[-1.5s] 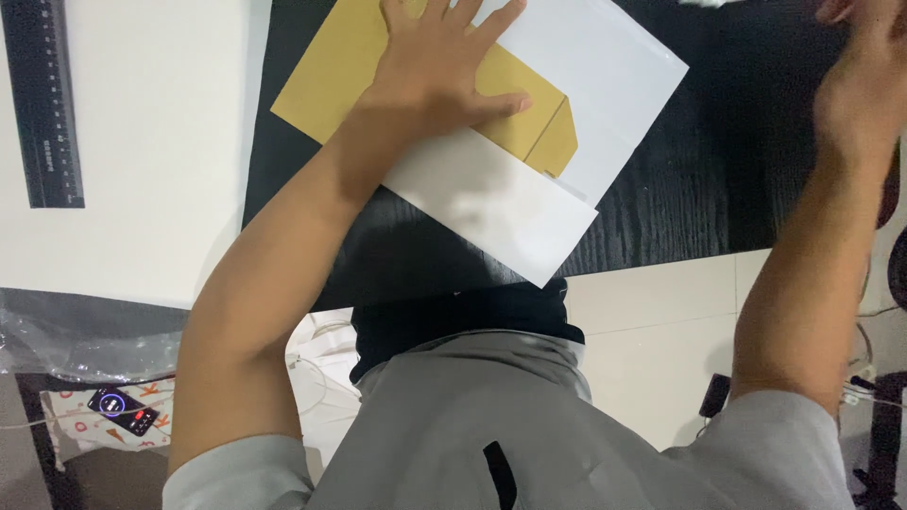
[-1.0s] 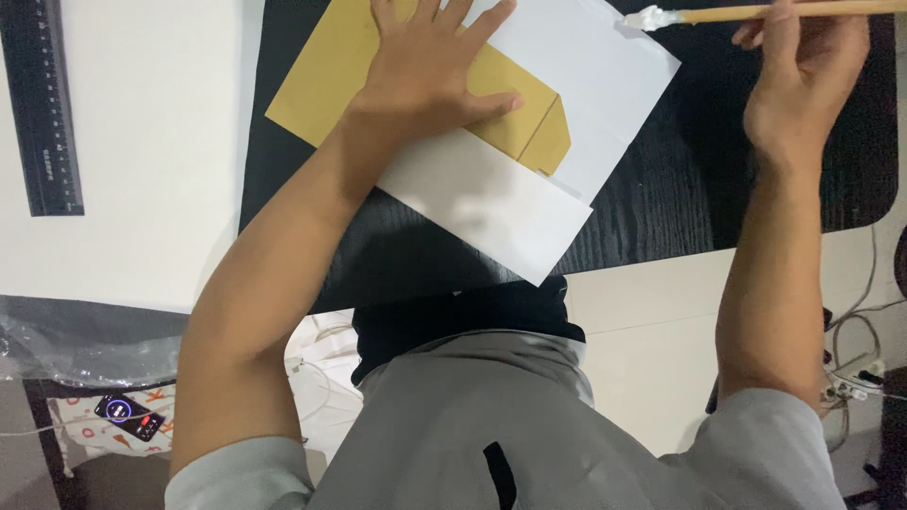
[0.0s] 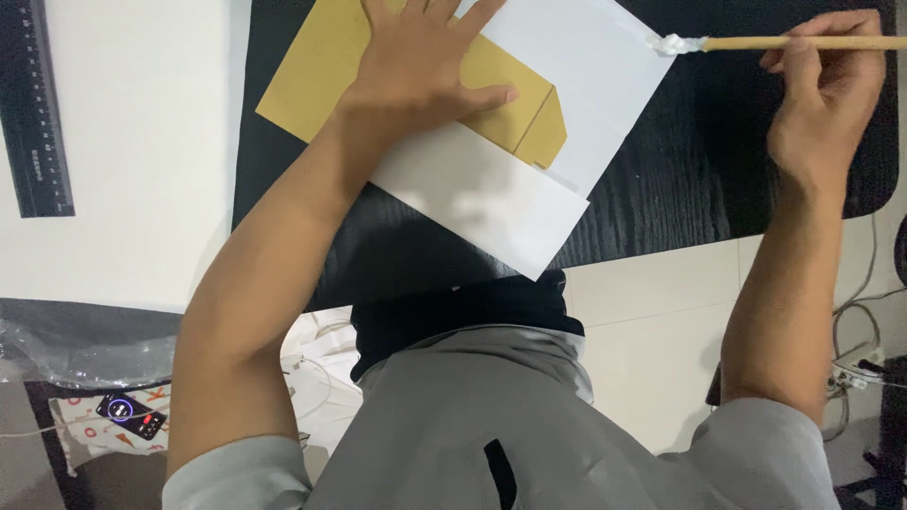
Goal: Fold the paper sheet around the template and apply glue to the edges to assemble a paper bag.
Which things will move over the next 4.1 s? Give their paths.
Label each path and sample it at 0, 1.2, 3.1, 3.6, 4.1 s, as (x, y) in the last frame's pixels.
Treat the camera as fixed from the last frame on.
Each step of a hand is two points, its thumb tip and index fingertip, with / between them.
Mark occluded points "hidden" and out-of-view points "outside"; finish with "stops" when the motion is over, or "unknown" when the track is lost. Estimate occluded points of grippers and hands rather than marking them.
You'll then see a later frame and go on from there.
wooden glue brush: (794, 42) (607, 1) hidden hidden (749, 20)
right hand: (804, 31)/(799, 33) outside/(710, 19) unknown

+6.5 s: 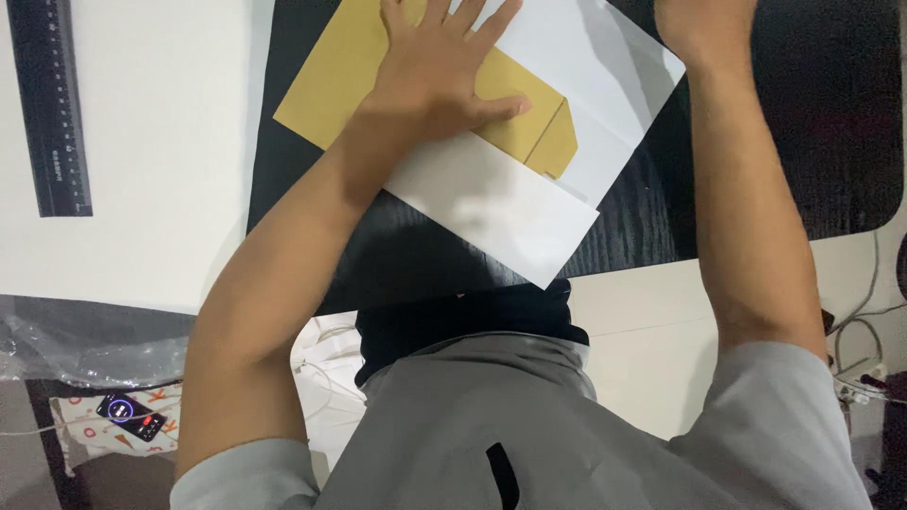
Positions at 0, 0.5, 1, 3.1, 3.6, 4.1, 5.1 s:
white paper sheet: (531, 152) (531, 152) (531, 152) (531, 152) (531, 152) (531, 152) (517, 139)
left hand: (527, 98)/outside (529, 103)/(513, 5) (524, 98)/(518, 5) (527, 96)/outside (530, 94)/outside (535, 93)/outside (512, 45)/(490, 25)

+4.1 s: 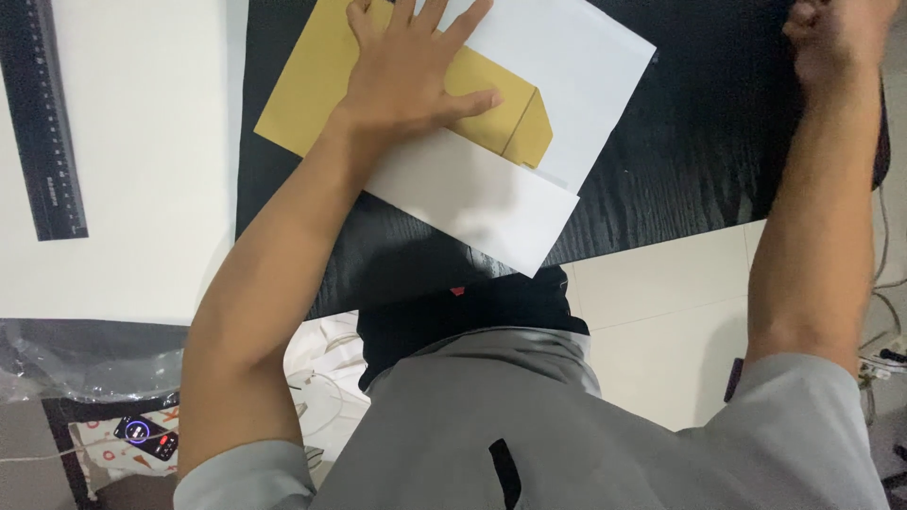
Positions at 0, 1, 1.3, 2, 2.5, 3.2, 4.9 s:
white paper sheet: (507, 140) (488, 140) (476, 139) (445, 127) (447, 117) (447, 110) (423, 99)
yellow cardboard template: (397, 85) (397, 85) (397, 85) (397, 85) (397, 85) (397, 85) (195, 77)
left hand: (504, 94)/outside (476, 50)/(455, 32) (422, 40)/(395, 49) (375, 190)/(387, 183) (375, 184)/(391, 174) (371, 177)/(386, 170) (418, 163)/(410, 136)
right hand: outside (612, 93)/(657, 29) (600, 98)/(638, 23) (559, 43)/outside (624, 36)/(611, 29) (651, 111)/(630, 41) (451, 56)/(470, 73)

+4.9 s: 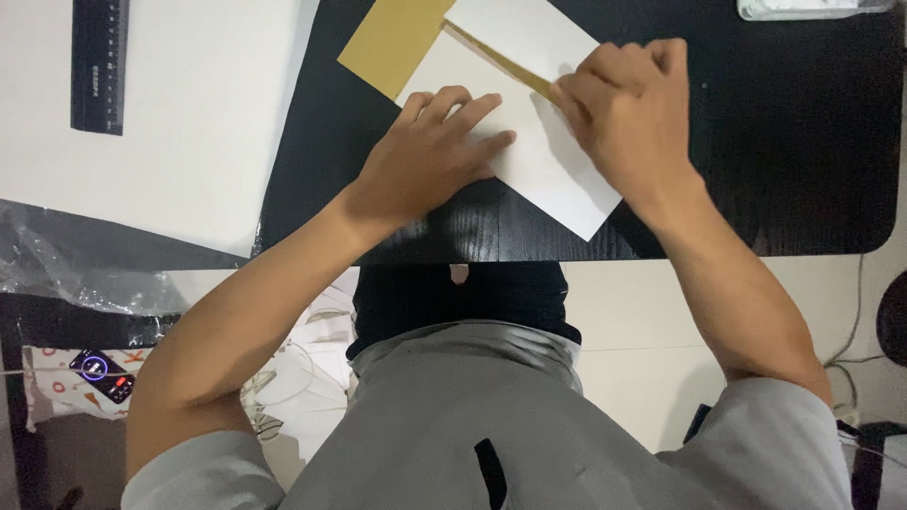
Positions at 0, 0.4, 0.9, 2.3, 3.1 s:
yellow cardboard template: (397, 42) (394, 46) (394, 46) (390, 50) (386, 19)
left hand: (493, 165)/(500, 138) (494, 166)/(509, 135) (496, 164)/(511, 134) (505, 140)/(520, 93) (497, 107)/(467, 47)
right hand: (557, 72)/(570, 91) (548, 84)/(559, 105) (544, 92)/(561, 119) (525, 179)/(562, 126) (557, 185)/(558, 161)

